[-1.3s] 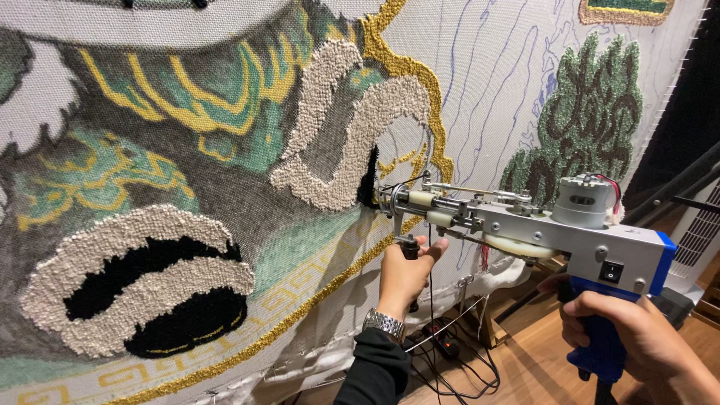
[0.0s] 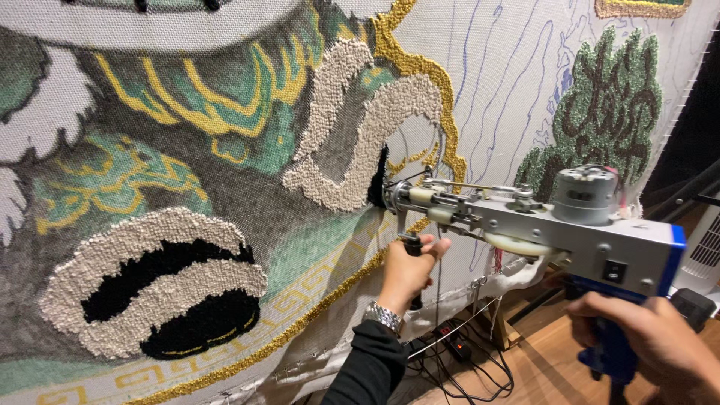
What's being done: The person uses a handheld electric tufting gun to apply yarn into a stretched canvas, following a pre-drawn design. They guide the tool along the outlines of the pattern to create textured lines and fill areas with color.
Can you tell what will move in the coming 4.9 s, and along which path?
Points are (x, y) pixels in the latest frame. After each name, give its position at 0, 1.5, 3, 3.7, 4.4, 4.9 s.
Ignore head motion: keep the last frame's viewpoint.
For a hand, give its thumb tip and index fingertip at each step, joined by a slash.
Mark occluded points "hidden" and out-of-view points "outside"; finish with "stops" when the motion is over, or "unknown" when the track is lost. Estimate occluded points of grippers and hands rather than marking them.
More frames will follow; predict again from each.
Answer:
silver and blue electric tufting gun: (557, 236) (546, 227) (511, 221) (520, 209) (523, 194) (529, 184)
black yarn strand: (438, 281) (430, 283) (444, 283) (426, 288) (408, 293) (457, 250)
left hand: (448, 242)/(434, 240) (438, 236)/(426, 241) (402, 227)/(397, 227) (405, 219)/(399, 218) (406, 209)/(402, 210) (409, 198)/(403, 199)
right hand: (588, 297)/(580, 308) (566, 290)/(567, 301) (518, 273)/(518, 288) (525, 267)/(513, 272) (531, 250)/(532, 272) (535, 245)/(534, 264)

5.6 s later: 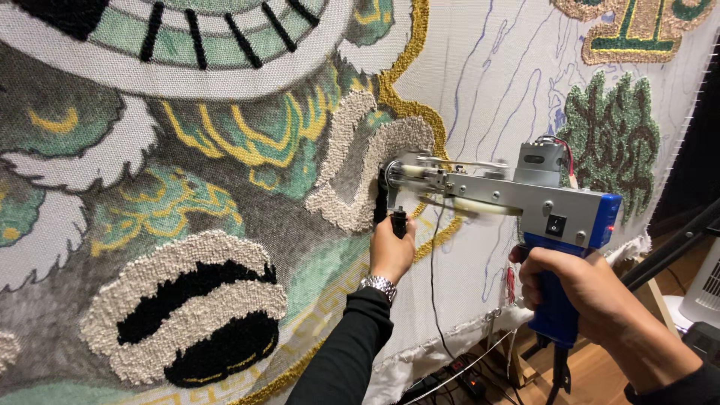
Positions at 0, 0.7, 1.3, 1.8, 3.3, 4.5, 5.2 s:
silver and blue electric tufting gun: (522, 202) (524, 202) (528, 201) (524, 197) (602, 266) (559, 265) (531, 257)
black yarn strand: (432, 270) (447, 264) (460, 259) hidden (491, 316) (458, 318) (453, 307)
left hand: (413, 221)/(408, 222) (413, 219)/(408, 220) (414, 213)/(407, 215) (414, 215)/(406, 220) (482, 267)/(484, 269) (453, 280)/(455, 287) (436, 273)/(423, 267)
right hand: (531, 261)/(523, 266) (528, 258)/(517, 262) (533, 258)/(516, 257) (529, 256)/(515, 256) (638, 331)/(629, 337) (590, 326)/(596, 335) (554, 310)/(556, 326)

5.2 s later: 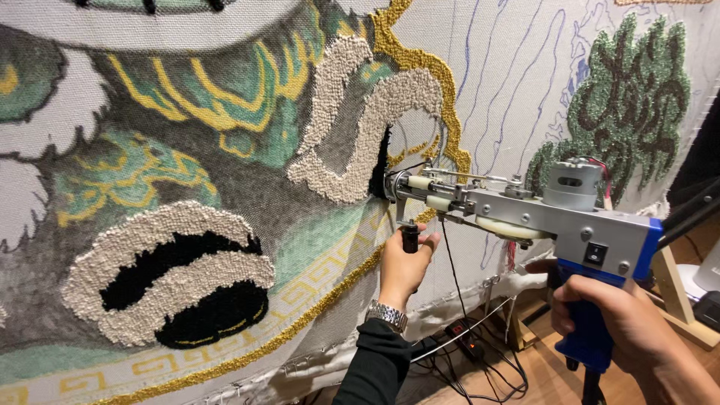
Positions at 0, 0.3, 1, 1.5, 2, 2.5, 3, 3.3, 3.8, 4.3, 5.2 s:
silver and blue electric tufting gun: (544, 223) (521, 224) (527, 208) (535, 199) (535, 188) (540, 175) (543, 165) (545, 163) (552, 164) (624, 200) (644, 205)
black yarn strand: (453, 272) (438, 270) (460, 254) (467, 248) (474, 241) (470, 242) (466, 242) (464, 242) (461, 242) (490, 258) (500, 280)
left hand: (437, 236)/(424, 229) (418, 225)/(411, 231) (417, 213)/(409, 218) (420, 203)/(413, 211) (417, 197)/(410, 201) (415, 187)/(408, 191) (416, 172)/(410, 181) (417, 173)/(410, 178) (419, 173)/(413, 178) (490, 206)/(495, 196) (494, 236)/(507, 238)
right hand: (565, 281)/(565, 297) (537, 280)/(537, 298) (544, 264)/(542, 283) (546, 257)/(534, 260) (542, 253)/(528, 253) (539, 244)/(523, 248) (543, 230)/(524, 229) (544, 233)/(528, 232) (551, 231)/(528, 223) (643, 284)/(620, 285) (624, 301)/(559, 264)

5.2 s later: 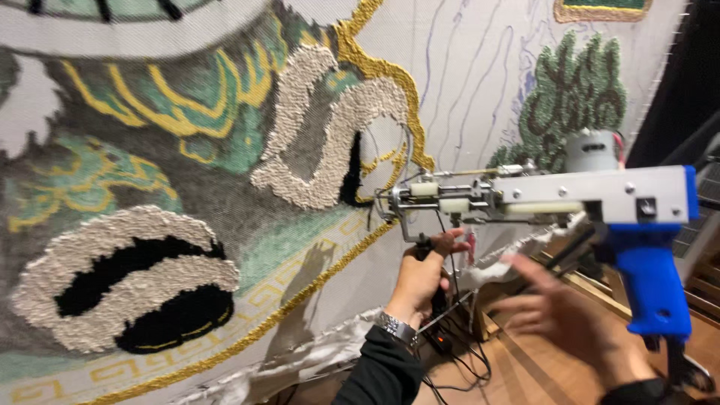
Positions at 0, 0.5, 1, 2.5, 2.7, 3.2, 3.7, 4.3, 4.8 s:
silver and blue electric tufting gun: (574, 200) (520, 184) (508, 187) (484, 178) (494, 185) (535, 214) (540, 232) stops
black yarn strand: (456, 276) (468, 288) (411, 280) (389, 286) (396, 293) (414, 301) (418, 304) (405, 292) (411, 296)
left hand: (448, 234)/(461, 236) (396, 218)/(406, 227) (384, 218)/(397, 218) (384, 215)/(395, 214) (393, 214)/(403, 213) (425, 232)/(427, 229) (423, 254)/(433, 256) (419, 236)/(419, 237) (417, 252)/(423, 257)
right hand: (563, 289)/(510, 259) (573, 394)/(578, 397) (634, 169)/(619, 175) (592, 180)/(512, 214) (537, 206)/(520, 229) (562, 243)/(549, 252) (573, 258)/(543, 274) (565, 255)/(553, 274) (562, 258)/(556, 281)

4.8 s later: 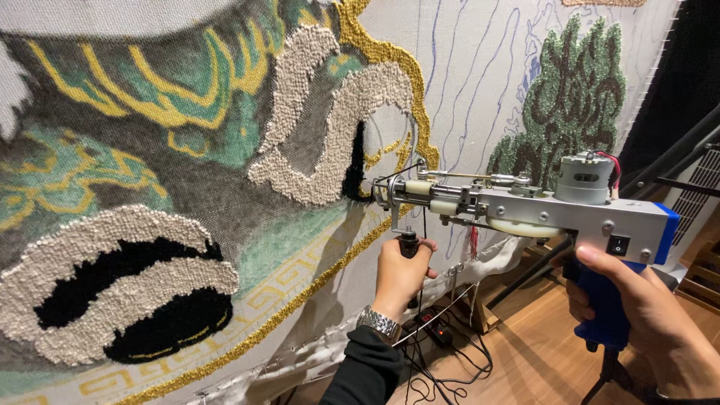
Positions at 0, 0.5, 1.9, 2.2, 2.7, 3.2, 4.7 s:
silver and blue electric tufting gun: (556, 218) (550, 222) (547, 220) (543, 219) (527, 219) (490, 220) (487, 216)
black yarn strand: (422, 290) (421, 299) (418, 301) (419, 298) (405, 291) (395, 283) (396, 280)
left hand: (427, 244)/(434, 249) (433, 255)/(428, 265) (432, 251)/(430, 260) (429, 250)/(427, 257) (419, 241)/(416, 246) (399, 234)/(385, 224) (384, 213)/(383, 220)
right hand: (584, 249)/(575, 272) (576, 253)/(568, 275) (575, 250)/(566, 271) (570, 251)/(559, 269) (551, 251)/(544, 265) (500, 263)/(501, 269) (490, 260)/(486, 271)

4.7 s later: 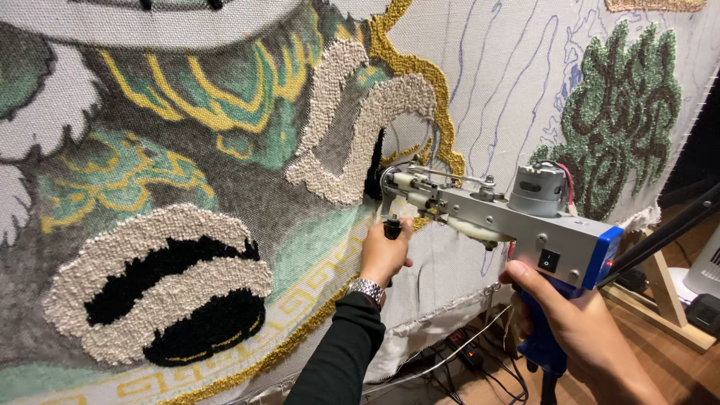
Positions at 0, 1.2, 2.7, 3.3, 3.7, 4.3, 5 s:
silver and blue electric tufting gun: (514, 227) (517, 208) (583, 238) (571, 236) (565, 236) (520, 233) (521, 228)
black yarn strand: (420, 287) (437, 273) (452, 299) (448, 297) (443, 298) (422, 289) (437, 285)
left hand: (411, 221)/(409, 227) (410, 203)/(409, 214) (459, 256)/(460, 262) (456, 256)/(452, 264) (452, 253)/(447, 256) (425, 242)/(416, 243) (424, 231)/(422, 238)
right hand: (516, 271)/(511, 283) (517, 249)/(509, 266) (618, 278)/(609, 299) (604, 273)/(598, 300) (595, 274)/(593, 297) (532, 275)/(526, 285) (530, 270)/(522, 288)

